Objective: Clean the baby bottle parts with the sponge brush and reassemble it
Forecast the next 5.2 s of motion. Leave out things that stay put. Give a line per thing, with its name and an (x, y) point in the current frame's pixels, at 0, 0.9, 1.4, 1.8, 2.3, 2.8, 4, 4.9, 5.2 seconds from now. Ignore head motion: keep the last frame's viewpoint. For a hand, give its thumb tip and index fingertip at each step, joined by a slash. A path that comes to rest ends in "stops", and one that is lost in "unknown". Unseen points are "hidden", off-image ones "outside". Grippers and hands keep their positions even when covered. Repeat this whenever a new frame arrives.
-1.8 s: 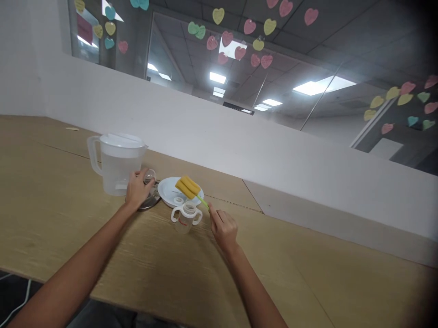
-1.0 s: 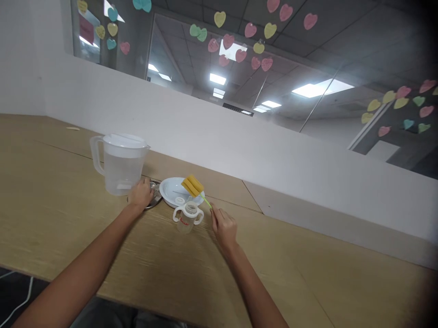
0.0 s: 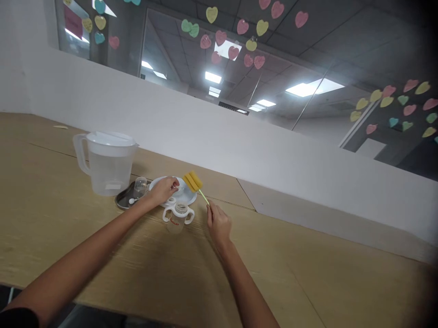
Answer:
yellow sponge brush with green handle: (195, 184) (191, 192) (185, 185) (185, 187) (194, 185) (193, 186) (176, 194) (189, 187) (188, 187)
white screw collar ring: (171, 200) (171, 200) (171, 200) (171, 200) (171, 200) hidden (164, 182) (142, 181) (143, 189)
clear silicone nipple with straw: (175, 186) (167, 188) (162, 183) (161, 184) (148, 191) (137, 197) (137, 197) hidden hidden
left hand: (178, 189)/(179, 188) (167, 188)/(172, 187) (165, 182)/(167, 179) (163, 182)/(163, 180) (144, 187)/(145, 184) (173, 199)/(172, 204) (171, 193)/(167, 171) (147, 181)/(145, 169) (148, 190)/(144, 185)
right hand: (210, 207)/(207, 202) (206, 210)/(204, 206) (201, 211)/(198, 202) (204, 210)/(201, 201) (210, 208)/(207, 201) (208, 207)/(206, 201) (205, 213)/(196, 204) (210, 210)/(205, 200) (209, 210)/(204, 201)

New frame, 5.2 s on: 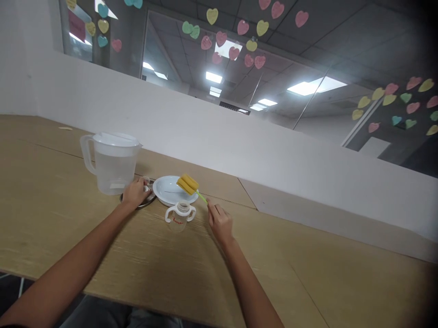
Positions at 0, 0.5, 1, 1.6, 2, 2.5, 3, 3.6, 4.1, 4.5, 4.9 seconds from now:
yellow sponge brush with green handle: (190, 186) (189, 186) (193, 186) (204, 183) (205, 187) (175, 203) (179, 203) (213, 183) (203, 203) (197, 209) (197, 209)
clear baby bottle with white handles: (179, 217) (179, 217) (179, 217) (180, 215) (178, 215) (150, 194) (156, 195) (155, 174) (185, 222) (180, 218) (177, 223)
white screw collar ring: (146, 188) hidden hidden (137, 193) stops
left hand: (151, 189)/(147, 184) (145, 188)/(146, 186) (144, 184)/(146, 178) (186, 219)/(183, 201) (184, 224)/(180, 203) (163, 199)/(164, 185) (168, 205)/(176, 195) (166, 180)/(176, 176) (190, 230)/(189, 210) (188, 226)/(185, 206) (156, 196)/(158, 188)
right hand: (210, 208)/(206, 199) (210, 208)/(205, 200) (209, 208)/(206, 200) (212, 206)/(210, 199) (212, 210)/(209, 203) (202, 215)/(199, 210) (197, 216)/(193, 210) (220, 204)/(218, 202) (208, 217)/(207, 218) (207, 207)/(205, 209) (200, 191)/(199, 193)

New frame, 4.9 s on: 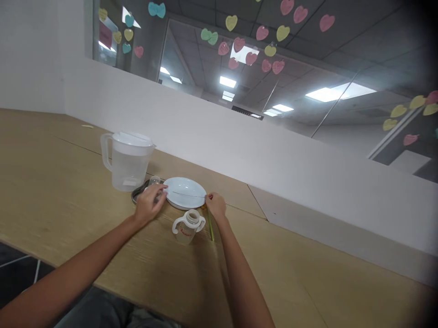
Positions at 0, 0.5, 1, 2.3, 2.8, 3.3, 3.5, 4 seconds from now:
thin wire straw brush: (187, 194) (187, 194) (183, 191) (205, 177) (181, 190) (177, 191) hidden hidden
left hand: (166, 196)/(168, 189) (164, 198)/(158, 200) (162, 195)/(157, 199) (176, 190)/(178, 191) (175, 194)/(177, 196) (176, 195)/(178, 197) stops
right hand: (208, 196)/(207, 197) (206, 197)/(203, 197) (185, 194)/(183, 192) (216, 171)/(208, 168) (197, 181)/(189, 184) (191, 184)/(184, 188) stops

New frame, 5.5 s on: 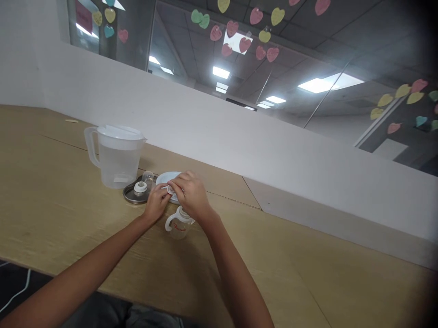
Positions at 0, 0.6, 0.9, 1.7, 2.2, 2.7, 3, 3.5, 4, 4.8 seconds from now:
white screw collar ring: (140, 188) (140, 188) (140, 188) (140, 188) (140, 188) (142, 186) (143, 184) (145, 183) (155, 176) (183, 187)
clear silicone nipple with straw: (170, 189) (172, 188) (169, 186) (180, 185) (185, 184) (187, 177) (186, 188) (200, 174) (189, 197) (177, 186)
thin wire straw brush: hidden (186, 168) (189, 185) hidden hidden (173, 188) (173, 188) (173, 188) (173, 188) hidden
left hand: (171, 191)/(175, 193) (171, 190)/(174, 188) (171, 188)/(172, 186) (174, 188)/(177, 187) (170, 187)/(173, 188) (148, 184)/(150, 180) (143, 187)/(148, 181) (143, 183)/(148, 174) (152, 176)/(154, 167) (171, 187)/(177, 184)
right hand: (170, 182)/(170, 191) (195, 165)/(187, 165) (201, 187)/(198, 189) (183, 183)/(178, 183) (186, 185)/(183, 183) (188, 183)/(187, 180) (186, 196)/(185, 192) (196, 182)/(195, 177) (190, 206)/(187, 200) (178, 198)/(174, 183)

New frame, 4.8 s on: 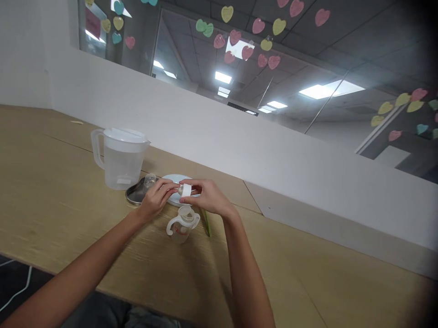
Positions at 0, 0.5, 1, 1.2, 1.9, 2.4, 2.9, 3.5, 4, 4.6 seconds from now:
clear baby bottle with white handles: (183, 225) (183, 225) (181, 222) (183, 221) (182, 218) (182, 217) (180, 214) stops
clear dome bottle cap: (151, 180) (151, 180) (151, 180) (151, 180) (151, 180) (151, 180) (151, 180) (152, 180) (153, 180) (156, 169)
white screw collar ring: (186, 190) (194, 192) (183, 206) (187, 207) (187, 206) stops
clear silicone nipple with straw: (180, 190) (186, 190) (183, 200) (188, 201) (189, 200) (185, 201) hidden hidden hidden hidden
left hand: (173, 190)/(180, 187) (177, 195)/(181, 184) (188, 218)/(185, 184) (187, 217)/(185, 183) (187, 214)/(186, 187) (187, 214)/(186, 186) (188, 217)/(187, 187) (157, 180)/(158, 170) (158, 189)/(156, 185) (159, 177)/(151, 176)
right hand: (181, 201)/(177, 186) (190, 200)/(187, 184) (184, 214)/(180, 206) (188, 214)/(185, 204) (184, 189)/(193, 204) (183, 194)/(193, 200) (181, 195)/(189, 195) (180, 190)/(191, 195) (182, 190)/(191, 197) (182, 192)/(187, 175)

